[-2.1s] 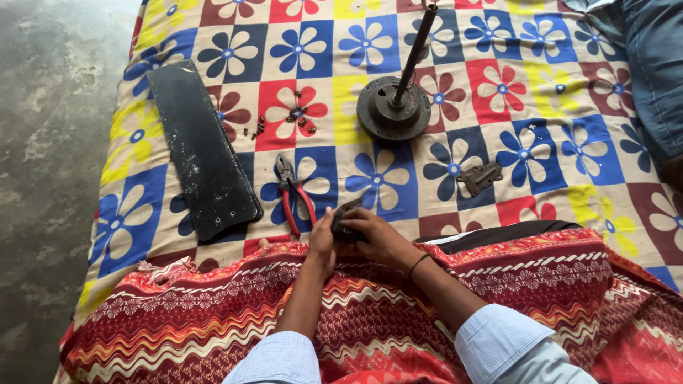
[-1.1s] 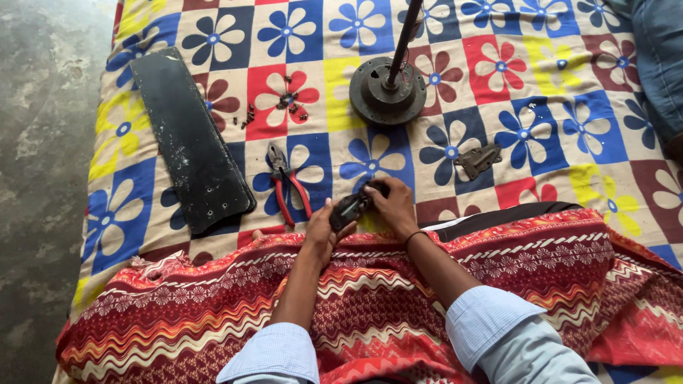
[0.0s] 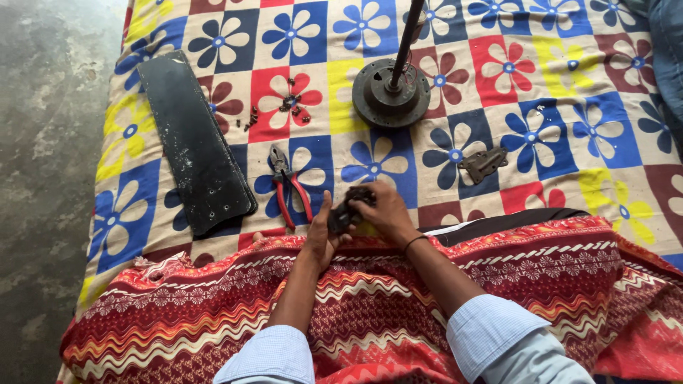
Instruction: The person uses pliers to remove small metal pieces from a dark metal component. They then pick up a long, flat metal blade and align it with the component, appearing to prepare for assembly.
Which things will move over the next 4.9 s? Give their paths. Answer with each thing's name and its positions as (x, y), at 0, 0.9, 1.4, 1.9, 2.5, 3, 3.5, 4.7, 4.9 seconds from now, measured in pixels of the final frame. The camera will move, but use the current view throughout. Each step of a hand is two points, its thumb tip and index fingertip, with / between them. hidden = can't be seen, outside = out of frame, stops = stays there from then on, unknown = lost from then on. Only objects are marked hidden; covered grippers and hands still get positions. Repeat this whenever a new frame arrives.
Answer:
grey metal blade bracket: (340, 220) (353, 208) (355, 209) (345, 213) stops
crumpled black rag: (361, 197) (377, 187) (379, 189) (362, 201) (359, 199) (363, 197) (360, 202) (359, 205) (359, 199)
left hand: (324, 193)/(351, 204) (345, 212)/(356, 210) (343, 213)/(351, 207) (339, 210)/(350, 208) (339, 207)/(351, 206) stops
right hand: (354, 202)/(359, 190) (368, 191)/(376, 179) (371, 193)/(379, 182) (356, 207)/(363, 195) (359, 209)/(358, 192) (363, 205)/(362, 190) (361, 210)/(358, 192) (353, 213)/(358, 198) (357, 205)/(363, 191)

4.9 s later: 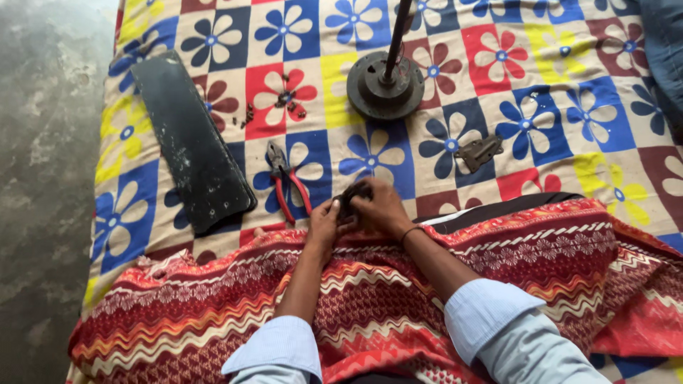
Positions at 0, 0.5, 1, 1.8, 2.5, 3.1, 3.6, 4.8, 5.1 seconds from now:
crumpled black rag: (357, 194) (364, 185) (366, 186) (351, 198) (349, 200) (344, 195) (363, 183) (372, 186) (348, 197)
left hand: (337, 199)/(349, 198) (339, 200)/(351, 199) (337, 199)/(349, 199) (335, 197)/(348, 198) (335, 197)/(348, 198) (340, 202)/(343, 198) (341, 203)/(341, 195) (348, 210)/(344, 192) (347, 208)/(343, 189)
right hand: (356, 200)/(361, 186) (361, 192)/(366, 183) (364, 191)/(370, 181) (351, 205)/(356, 193) (347, 207)/(353, 197) (343, 203)/(343, 185) (358, 186)/(358, 176) (373, 190)/(378, 182) (353, 205)/(353, 191)

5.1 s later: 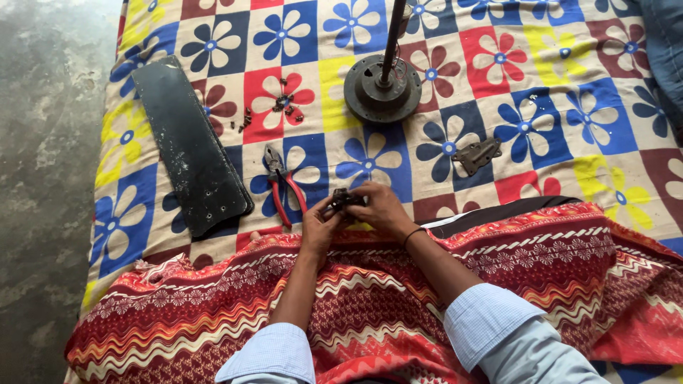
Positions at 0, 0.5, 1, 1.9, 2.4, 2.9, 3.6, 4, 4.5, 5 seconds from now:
grey metal blade bracket: (331, 210) (328, 212) (332, 211) (358, 202) (358, 205) (358, 205) (353, 197) (338, 202) (342, 202) (345, 201)
crumpled black rag: (347, 198) (345, 205) (354, 201) (384, 179) (383, 183) (376, 184) (369, 184) (348, 194) (351, 193) (360, 186)
left hand: (346, 210)/(342, 191) (343, 212)/(340, 188) (343, 214)/(341, 190) (339, 202)/(343, 218) (341, 204)/(346, 218) (344, 204)/(349, 221) (341, 200)/(346, 209) (336, 203)/(344, 205) stops
right hand: (352, 207)/(353, 193) (347, 213)/(348, 201) (353, 209)/(356, 197) (381, 186)/(389, 178) (381, 190)/(390, 184) (377, 192)/(383, 185) (370, 193)/(375, 178) (343, 207)/(345, 189) (346, 205)/(348, 191) (353, 196)/(363, 184)

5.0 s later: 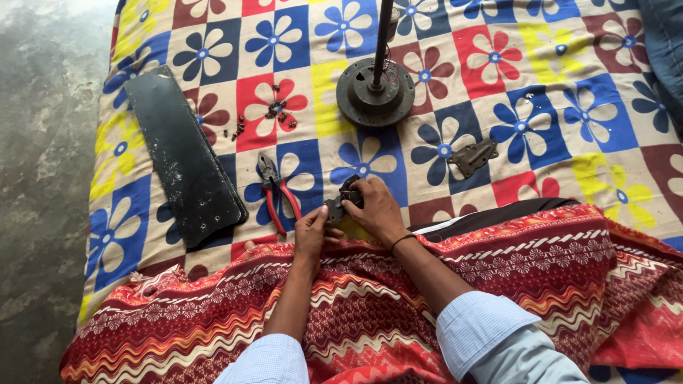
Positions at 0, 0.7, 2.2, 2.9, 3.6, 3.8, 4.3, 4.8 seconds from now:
grey metal blade bracket: (337, 207) (341, 206) (357, 201) (355, 207) stops
crumpled black rag: (351, 192) (358, 193) (379, 188) (342, 210) (373, 193) (371, 190) (379, 180) (372, 196)
left hand: (324, 206)/(336, 209) (324, 208)/(333, 207) (350, 220)/(344, 201) (330, 209)/(337, 221) (333, 210)/(339, 222) (330, 209)/(335, 226) (330, 207)/(336, 223) (333, 209)/(338, 220)
right hand: (344, 202)/(354, 190) (360, 201)/(357, 187) (382, 185)/(385, 172) (348, 218)/(344, 206) (382, 196)/(384, 183) (373, 198)/(373, 186) (389, 182)/(392, 174) (385, 194)/(386, 184)

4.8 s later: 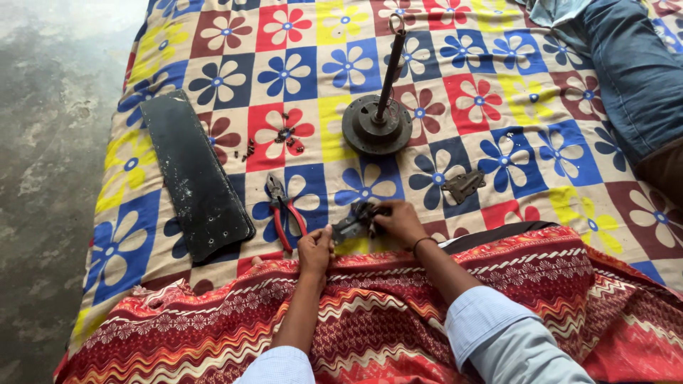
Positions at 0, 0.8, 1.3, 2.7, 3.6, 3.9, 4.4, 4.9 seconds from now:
grey metal blade bracket: (348, 228) (349, 215) (342, 213) (321, 211) stops
crumpled black rag: (368, 213) (370, 240) (374, 226) stops
dark metal blade bracket: (463, 186) (463, 186) (463, 179) (348, 217) (293, 265) (298, 256) (304, 248) (287, 257)
left hand: (328, 225)/(332, 237) (331, 225)/(337, 232) (333, 222)/(338, 226) (216, 237)/(189, 229) (232, 248)/(197, 247) (224, 249)/(198, 248) (228, 239)/(221, 238) (221, 235)/(218, 242)
right hand: (377, 215)/(377, 205) (361, 213)/(358, 211) (447, 180)/(482, 191) (356, 210)/(352, 203) (305, 266)/(305, 242) (309, 257)/(309, 242) (311, 249)/(314, 237) (284, 279)/(294, 260)

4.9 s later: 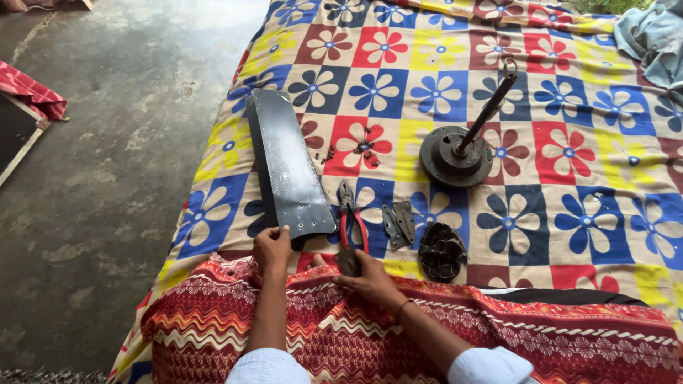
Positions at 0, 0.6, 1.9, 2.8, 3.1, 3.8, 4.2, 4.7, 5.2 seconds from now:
dark metal blade bracket: (348, 260) (358, 245) (344, 263) (351, 255) (346, 256) (355, 248) (375, 224) (345, 248) (332, 253)
long black fan blade: (291, 163) (300, 175) (302, 200) (306, 196) (304, 195) (305, 200) (267, 205) (294, 203) (302, 200)
left hand: (286, 224)/(281, 229) (298, 236)/(296, 232) (337, 257)/(336, 257) (321, 241)/(333, 245) (317, 242)/(331, 245) (314, 246)/(324, 244) (306, 241)/(318, 257) (304, 245)/(325, 242) (298, 248)/(318, 239)
right hand: (335, 280)/(347, 265) (341, 255)/(353, 247) (362, 273)/(358, 285) (370, 277)/(363, 273) (369, 277)/(365, 269) (380, 268)/(372, 268) (396, 255)/(388, 247) (363, 273)/(363, 258) (345, 282)/(346, 268)

